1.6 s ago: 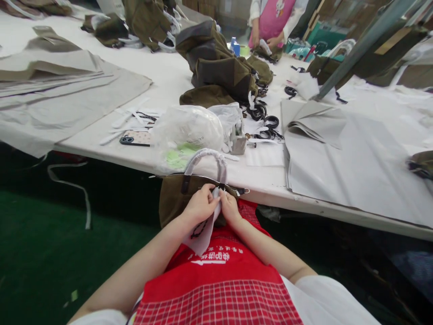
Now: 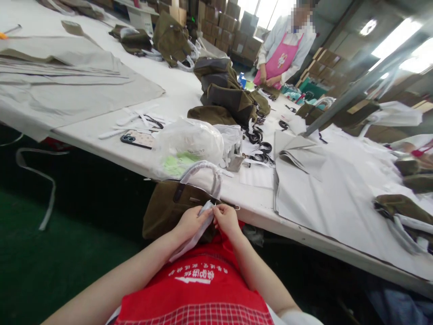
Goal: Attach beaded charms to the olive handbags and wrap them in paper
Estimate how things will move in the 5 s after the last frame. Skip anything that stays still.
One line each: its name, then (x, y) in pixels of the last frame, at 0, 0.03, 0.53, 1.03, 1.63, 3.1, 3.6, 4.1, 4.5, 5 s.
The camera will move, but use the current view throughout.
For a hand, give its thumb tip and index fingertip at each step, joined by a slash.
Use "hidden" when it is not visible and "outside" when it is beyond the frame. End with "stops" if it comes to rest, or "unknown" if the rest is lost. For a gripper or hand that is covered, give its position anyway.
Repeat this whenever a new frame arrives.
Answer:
beaded charm in white wrapping paper: (196, 232) (196, 231) (200, 225) (200, 226) (199, 227) (192, 232) (189, 235) (189, 236) (193, 226) (197, 216)
left hand: (211, 209)/(208, 217) (210, 209)/(208, 217) (209, 208)/(207, 217) (210, 207)/(208, 215) (210, 207)/(209, 214) (207, 205)/(208, 213) (198, 214)/(199, 225) unknown
right hand: (212, 206)/(212, 213) (211, 206)/(211, 213) (246, 159)/(245, 159) (239, 156)/(238, 157) (241, 163)/(239, 167) (236, 182)/(237, 180) (234, 160)/(238, 157) (213, 211)/(217, 223) (197, 220)/(200, 232) (190, 216)/(192, 230)

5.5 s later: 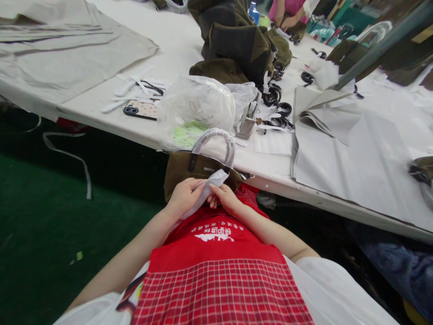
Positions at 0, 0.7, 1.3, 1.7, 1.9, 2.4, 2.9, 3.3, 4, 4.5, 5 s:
beaded charm in white wrapping paper: (206, 190) (214, 181) (204, 195) (206, 195) (204, 196) (203, 197) (207, 193) stops
left hand: (205, 185)/(209, 182) (209, 196)/(212, 186) (202, 188)/(202, 188) (212, 195)/(209, 198) (211, 196)/(207, 199) (208, 195)/(206, 197) (210, 194)/(207, 198) (211, 194)/(208, 198) (213, 195)/(212, 196) (211, 195)/(210, 195) (201, 201)/(201, 187)
right hand: (210, 184)/(209, 195) (209, 183)/(211, 193) (207, 183)/(210, 195) (209, 184)/(214, 193) (213, 180)/(216, 191) (232, 168)/(235, 178) (250, 113)/(248, 118) (250, 124)/(249, 129) (219, 182)/(223, 188) (209, 191)/(218, 202) (206, 201)/(208, 204)

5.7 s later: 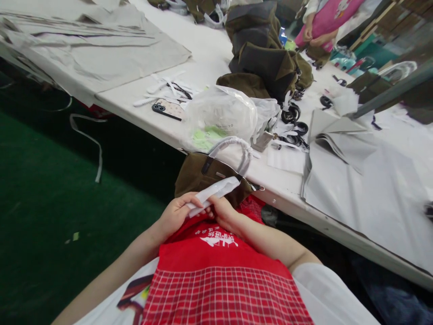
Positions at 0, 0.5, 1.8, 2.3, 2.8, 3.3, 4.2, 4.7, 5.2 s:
olive handbag with white-wrapped handles: (205, 175) (205, 175) hidden hidden (206, 177) (205, 176) (208, 176) (207, 179) (211, 183)
left hand: (197, 205)/(202, 208) (185, 211)/(196, 213) unknown

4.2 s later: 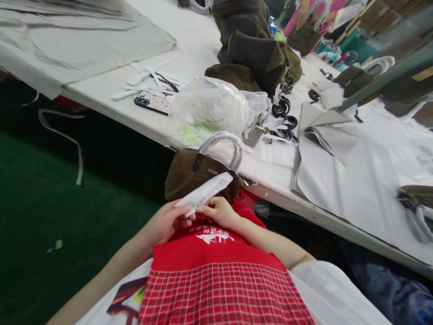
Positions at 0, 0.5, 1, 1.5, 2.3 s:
olive handbag with white-wrapped handles: (198, 173) (200, 175) (205, 179) (200, 193) (250, 192)
beaded charm in white wrapping paper: (204, 192) (204, 195) (209, 196) (201, 207) (270, 212)
left hand: (194, 207)/(194, 208) (178, 209)/(178, 207) (192, 169)/(185, 164) (174, 191)/(171, 178) (234, 146)/(236, 146)
right hand: (197, 208)/(201, 215) (219, 205)/(218, 207) (235, 193)/(238, 188) (228, 203)/(229, 188) (295, 198)/(288, 193)

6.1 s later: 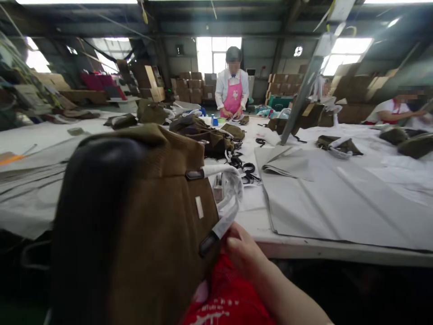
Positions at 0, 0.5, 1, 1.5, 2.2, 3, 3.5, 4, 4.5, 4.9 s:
olive handbag with white-wrapped handles: (139, 226) (197, 268) (204, 270) (206, 265) (195, 283) (189, 285) (189, 286) (184, 285) (185, 283) (187, 281)
right hand: (228, 237)/(211, 215) (212, 241)/(205, 237) (221, 254)/(217, 228) (233, 255)/(236, 265) (180, 279)/(184, 285) (180, 277)/(178, 292) (195, 261)/(197, 265) (182, 278)/(179, 279) (144, 232)/(145, 236) (158, 220)/(164, 220)

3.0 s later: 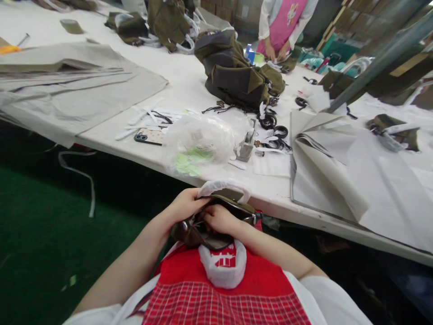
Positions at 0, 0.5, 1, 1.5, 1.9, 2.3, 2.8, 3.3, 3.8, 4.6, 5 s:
olive handbag with white-wrapped handles: (213, 224) (213, 224) (210, 223) (210, 221) (213, 219) (212, 219) (201, 217) (211, 219) (210, 223) (208, 224) (212, 222)
small light green tag: hidden hidden hidden hidden hidden (181, 162) (188, 204) hidden hidden hidden hidden
left hand: (214, 200)/(213, 202) (214, 200)/(213, 203) (199, 200)/(207, 199) (198, 199)/(205, 198) (200, 204)/(204, 201) (201, 204)/(204, 202) (201, 195)/(201, 194) (204, 198)/(204, 197) (210, 202)/(209, 205) (204, 206)/(202, 208) (206, 202)/(204, 205)
right hand: (203, 215)/(200, 225) (216, 206)/(215, 209) (205, 216)/(201, 215) (177, 171)/(176, 174) (181, 162)/(186, 163) (184, 160)/(188, 163) (195, 202)/(190, 204) (203, 213)/(198, 213) (215, 211)/(209, 216) (198, 218)/(200, 219) (198, 217)/(199, 219)

